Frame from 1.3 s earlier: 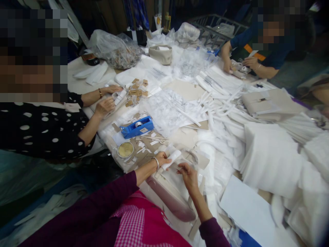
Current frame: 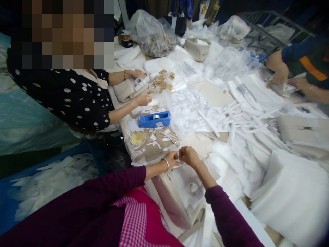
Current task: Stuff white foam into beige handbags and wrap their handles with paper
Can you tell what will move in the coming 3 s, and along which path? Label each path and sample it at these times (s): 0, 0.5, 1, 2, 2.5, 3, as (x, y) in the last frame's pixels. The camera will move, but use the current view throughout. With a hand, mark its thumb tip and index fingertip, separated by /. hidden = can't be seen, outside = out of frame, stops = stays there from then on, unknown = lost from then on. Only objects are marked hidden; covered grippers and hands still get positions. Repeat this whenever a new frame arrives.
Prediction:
beige handbag: (181, 191) (178, 190) (178, 192) (185, 191) (183, 186) (174, 191)
white paper handle wrap: (178, 158) (177, 157) (180, 161) (189, 167) (187, 163) (186, 164)
left hand: (181, 165)/(177, 159) (182, 162)/(178, 159) (183, 162)/(178, 159) (188, 168)/(185, 165) (186, 165)/(183, 160) (179, 165)/(181, 158)
right hand: (182, 158)/(181, 158) (184, 165)/(177, 160) (189, 168)/(186, 159) outside outside (190, 183)/(187, 184)

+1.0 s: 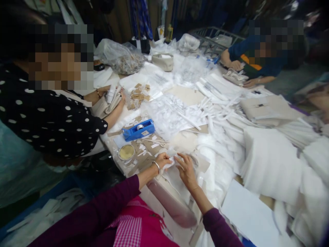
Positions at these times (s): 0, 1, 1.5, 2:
beige handbag: (176, 191) (183, 189) (180, 185) (173, 191)
white paper handle wrap: (171, 161) (181, 164) (178, 161) (178, 162)
left hand: (174, 161)/(170, 160) (179, 165)/(176, 163) (178, 164)/(174, 160) (172, 165)/(171, 158)
right hand: (180, 165)/(176, 158) outside outside (182, 177)/(181, 180)

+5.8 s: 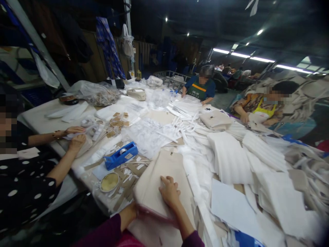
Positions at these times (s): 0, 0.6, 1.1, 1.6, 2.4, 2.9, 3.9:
beige handbag: (162, 187) (164, 194) (159, 208) (159, 198) (157, 196) (162, 194) (165, 188)
right hand: (162, 188)/(161, 179) (186, 202)/(188, 196) (153, 174)/(150, 165) (153, 175)/(145, 173) (159, 173)/(156, 180) (163, 174)/(160, 178) (168, 162)/(168, 161)

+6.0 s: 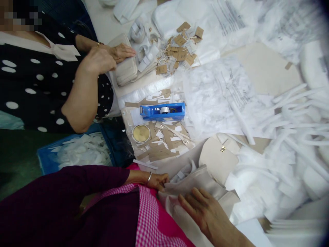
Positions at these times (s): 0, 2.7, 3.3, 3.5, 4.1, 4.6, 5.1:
beige handbag: (198, 202) (195, 183) (200, 197) (197, 196) (197, 196) (194, 194) (193, 190)
left hand: (166, 198)/(166, 185) (201, 166)/(198, 163) (202, 168)/(200, 166) (200, 164)/(198, 163) (203, 163)/(201, 160) (202, 161)/(200, 160) unknown
right hand: (186, 211)/(180, 203) outside (236, 217)/(226, 210) (234, 213)/(228, 209) (247, 218)/(235, 213) (234, 209)/(234, 214) (226, 205)/(224, 204)

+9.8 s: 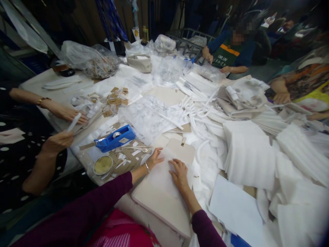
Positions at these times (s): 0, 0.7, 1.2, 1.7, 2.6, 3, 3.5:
thin white tissue paper sheet: (167, 173) (169, 178) (172, 180) (172, 180) (174, 178) (172, 178) (173, 181)
left hand: (164, 158)/(163, 151) (171, 161)/(172, 161) (174, 166)/(172, 159) (175, 165)/(172, 160) (172, 157)/(171, 160) (169, 155)/(169, 155) (174, 180)/(178, 168)
right hand: (171, 171)/(170, 163) (172, 169)/(173, 161) (177, 168)/(182, 167) (178, 168)/(184, 168) (187, 170)/(183, 166) (181, 171)/(180, 168) (181, 171)/(180, 168)

